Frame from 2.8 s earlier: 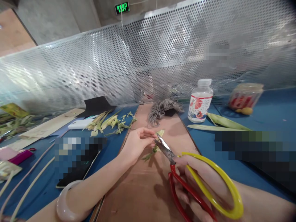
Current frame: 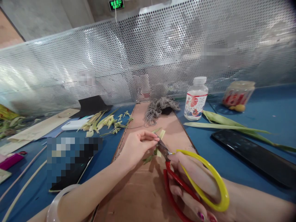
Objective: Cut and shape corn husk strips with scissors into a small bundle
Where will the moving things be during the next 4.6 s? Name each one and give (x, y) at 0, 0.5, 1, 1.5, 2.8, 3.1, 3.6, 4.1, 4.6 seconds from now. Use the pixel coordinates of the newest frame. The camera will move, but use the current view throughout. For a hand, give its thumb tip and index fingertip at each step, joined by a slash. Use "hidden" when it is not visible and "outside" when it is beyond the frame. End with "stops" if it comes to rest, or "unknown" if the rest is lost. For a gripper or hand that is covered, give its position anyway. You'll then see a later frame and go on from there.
left hand: (158, 142)/(157, 139) (159, 143)/(158, 139) (159, 144)/(159, 140) (158, 140)/(156, 135) stops
right hand: (171, 159)/(177, 191) (171, 156)/(176, 186) (175, 158)/(180, 183) (171, 154)/(178, 194) (169, 157)/(177, 180) (170, 154)/(178, 182) (169, 153)/(179, 193) (170, 153)/(178, 194) (171, 152)/(178, 189)

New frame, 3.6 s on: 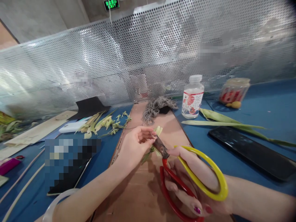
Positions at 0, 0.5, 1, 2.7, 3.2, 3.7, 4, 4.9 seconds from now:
scissors with red and yellow handles: (166, 156) (166, 156) (167, 157) (166, 159) (166, 158) (166, 159) (166, 159) (174, 152)
small woven corn husk bundle: (152, 147) (152, 147) (154, 145) (152, 142) (152, 142) (151, 143) (150, 143) (142, 141)
left hand: (156, 140)/(154, 132) (156, 140)/(153, 133) (157, 141)/(154, 134) (159, 141)/(156, 157) (161, 144)/(157, 157) (152, 143)/(151, 151) (153, 143)/(149, 147) (146, 136)/(142, 138)
right hand: (166, 152)/(176, 191) (167, 152)/(175, 193) (168, 151)/(175, 187) (167, 157)/(176, 199) (164, 156)/(176, 198) (164, 152)/(175, 197) (166, 155)/(177, 194) (173, 148)/(184, 187)

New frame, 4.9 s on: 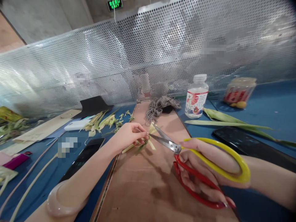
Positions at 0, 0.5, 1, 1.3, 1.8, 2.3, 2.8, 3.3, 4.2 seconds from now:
scissors with red and yellow handles: (179, 150) (180, 130) (160, 129) (157, 136) (159, 146) (159, 146) (164, 141) (160, 147) (152, 158)
small woven corn husk bundle: (146, 139) (145, 138) (150, 145) (153, 153) (154, 161) (154, 161) (146, 153) (143, 152) (140, 148)
left hand: (149, 134)/(146, 137) (148, 135)/(147, 137) (152, 142)/(151, 142) (153, 146)/(156, 144) (160, 152)/(157, 157) (155, 152)/(156, 152) (146, 147)/(148, 147) (142, 144)/(145, 144) (141, 143)/(145, 144)
right hand: (177, 146)/(189, 185) (174, 145)/(176, 155) (156, 145)/(157, 133) (154, 147)/(157, 137) (156, 156)/(157, 145) (153, 156)/(157, 145) (164, 144)/(162, 166) unknown

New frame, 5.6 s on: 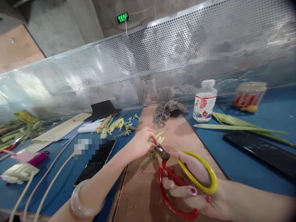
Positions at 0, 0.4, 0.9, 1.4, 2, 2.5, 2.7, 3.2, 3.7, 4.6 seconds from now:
small woven corn husk bundle: (153, 154) (153, 154) (153, 154) (153, 153) (154, 152) (156, 152) (156, 152) (156, 152) (157, 152) (158, 150)
left hand: (155, 145)/(159, 147) (155, 145)/(159, 148) (156, 145)/(159, 147) (156, 145)/(158, 148) (157, 144)/(159, 146) (159, 144)/(161, 146) (159, 144)/(161, 146) (158, 144)/(161, 145) (159, 145)/(161, 146) (160, 140)/(161, 141)

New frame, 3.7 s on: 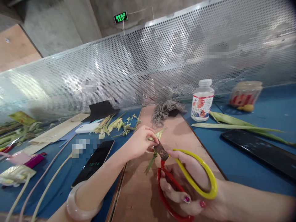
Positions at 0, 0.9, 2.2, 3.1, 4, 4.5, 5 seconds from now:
scissors with red and yellow handles: (165, 156) (166, 154) (167, 155) (167, 155) (173, 147) stops
small woven corn husk bundle: (155, 152) (156, 150) (157, 150) (157, 151) (163, 135) (160, 129) (161, 125)
left hand: (157, 145)/(159, 146) (158, 140)/(159, 141) (157, 140)/(159, 141) (159, 141)/(160, 142) (159, 130)/(159, 129) (166, 131)/(164, 146) (161, 130)/(165, 136)
right hand: (168, 152)/(172, 186) (170, 150)/(170, 179) (168, 153)/(174, 176) (169, 154)/(174, 178) (171, 151)/(176, 172) (166, 161)/(172, 163) unknown

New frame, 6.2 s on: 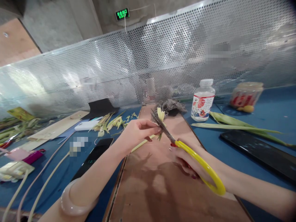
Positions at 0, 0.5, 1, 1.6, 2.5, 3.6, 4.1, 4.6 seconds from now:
left hand: (160, 129)/(160, 130) (160, 130)/(155, 130) (162, 134)/(154, 131) (162, 132)/(155, 131) (162, 134)/(156, 133) (161, 133)/(155, 132) (163, 131)/(153, 130) (162, 132)/(156, 129)
right hand: (171, 146)/(178, 157) (171, 148)/(181, 163) (170, 148)/(181, 162) (169, 146)/(180, 161) (169, 148)/(180, 161) (170, 146)/(187, 161) unknown

